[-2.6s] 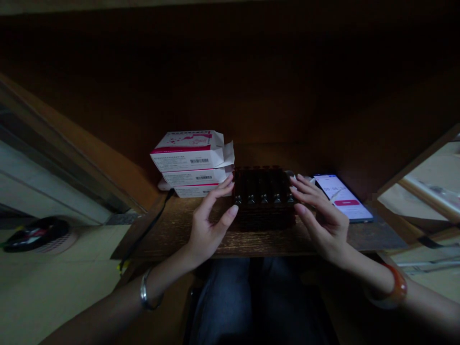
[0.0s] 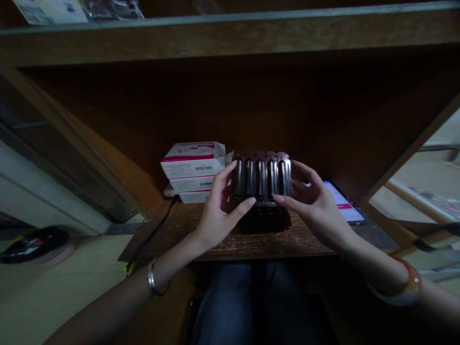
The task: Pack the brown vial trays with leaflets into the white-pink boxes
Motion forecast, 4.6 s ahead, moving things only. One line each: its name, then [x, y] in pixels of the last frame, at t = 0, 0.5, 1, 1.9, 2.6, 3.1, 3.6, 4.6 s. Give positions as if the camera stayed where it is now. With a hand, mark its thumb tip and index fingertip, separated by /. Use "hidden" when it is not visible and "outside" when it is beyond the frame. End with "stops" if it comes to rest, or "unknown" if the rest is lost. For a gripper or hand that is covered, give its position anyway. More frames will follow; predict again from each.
stack of brown vial trays: [262, 178] [261, 180] [259, 175] [260, 158] [255, 174] [270, 189] [310, 157] [281, 174]
left hand: [255, 202]/[237, 162] [257, 198]/[242, 166] [250, 174]/[247, 163] [257, 186]/[240, 151] [239, 154]/[237, 162] unknown
right hand: [275, 198]/[287, 162] [271, 196]/[274, 172] [268, 185]/[269, 168] [293, 158]/[272, 147] [288, 173]/[308, 107] [288, 189]/[269, 168] [288, 190]/[297, 172] [284, 154]/[278, 162]

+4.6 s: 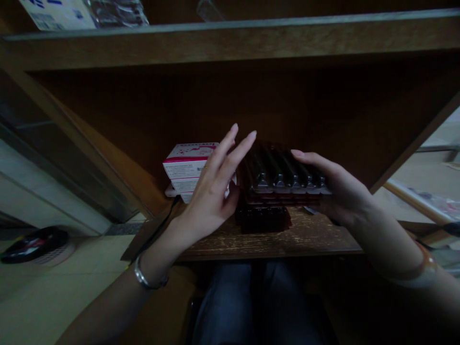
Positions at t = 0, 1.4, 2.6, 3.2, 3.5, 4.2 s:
stack of brown vial trays: [282, 174] [254, 159] [286, 158] [263, 171] [262, 175] [248, 164]
left hand: [263, 190]/[258, 143] [234, 148]/[236, 168] unknown
right hand: [285, 155]/[278, 163] [297, 171]/[301, 196] [281, 163]/[293, 145] [265, 188]/[268, 159] [265, 194]/[262, 166] [313, 193]/[300, 189]

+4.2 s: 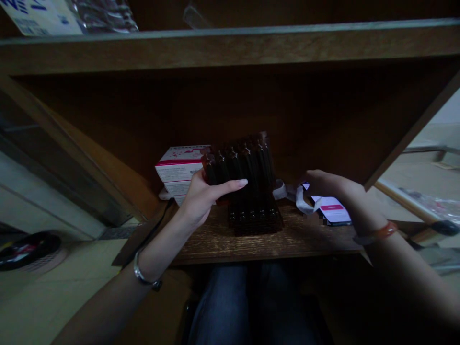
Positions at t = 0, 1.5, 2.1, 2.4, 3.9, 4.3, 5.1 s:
stack of brown vial trays: [239, 168] [236, 167] [247, 176] [239, 177] [247, 188] [228, 171] [254, 181]
folded white leaflet: [305, 200] [260, 171] [265, 188] [272, 175] hidden [262, 183] [274, 189]
left hand: [248, 183]/[238, 169] [247, 180]/[239, 166] [253, 186]/[245, 171] [245, 173]/[242, 164] [240, 186]/[235, 177] [227, 161]/[230, 161] [248, 174]/[247, 163]
right hand: [307, 194]/[294, 191] [277, 166]/[281, 166] [257, 194]/[256, 179] [266, 183]/[263, 168] unknown

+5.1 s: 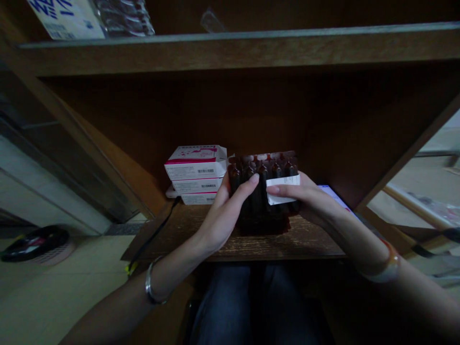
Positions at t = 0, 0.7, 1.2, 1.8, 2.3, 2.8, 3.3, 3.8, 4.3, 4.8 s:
stack of brown vial trays: [263, 181] [293, 157] [298, 152] [297, 164] [287, 177] [287, 180] [285, 185] [283, 183] stops
folded white leaflet: [283, 189] [314, 156] [319, 154] [313, 172] [299, 185] [298, 185] [289, 193] [286, 192] [282, 190] [282, 192]
white-pink medicine box: [195, 162] [197, 162] [201, 166] [209, 176] [213, 182] [216, 184] [219, 190] stops
left hand: [258, 174]/[255, 163] [217, 174]/[210, 148] unknown
right hand: [264, 194]/[265, 181] [298, 147]/[288, 145] [304, 143]/[290, 140] [288, 162]/[300, 152] [273, 180]/[285, 163] [272, 179]/[281, 165] [266, 193]/[270, 165] [264, 194]/[276, 153] [261, 196]/[270, 157] [261, 199]/[269, 158]

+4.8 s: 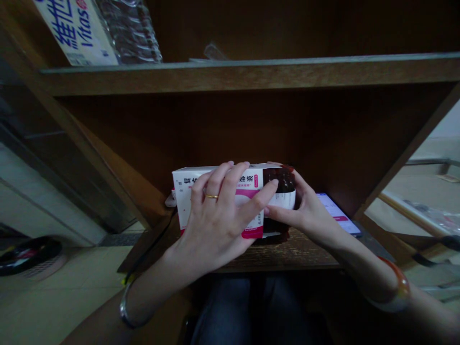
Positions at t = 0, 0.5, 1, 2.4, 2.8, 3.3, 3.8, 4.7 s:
stack of brown vial trays: [278, 192] [274, 187] [269, 180] hidden hidden hidden hidden hidden
folded white leaflet: [280, 202] [274, 202] [268, 194] hidden hidden hidden hidden hidden
white-pink medicine box: [218, 201] [217, 196] [212, 189] [223, 195] [219, 194] [217, 193] [218, 193] [222, 196]
left hand: [255, 219]/[269, 183] [253, 213]/[268, 177] [251, 208]/[267, 172] [249, 210]/[267, 172] [249, 208]/[267, 172] [252, 207]/[269, 183] [248, 208]/[263, 190] [250, 214]/[275, 177]
right hand: [260, 208]/[268, 169] [257, 212]/[265, 170] [267, 201]/[276, 174] [269, 210]/[261, 196] [263, 203]/[279, 155] [265, 210]/[280, 164] [264, 200]/[258, 187] [263, 198]/[254, 192]

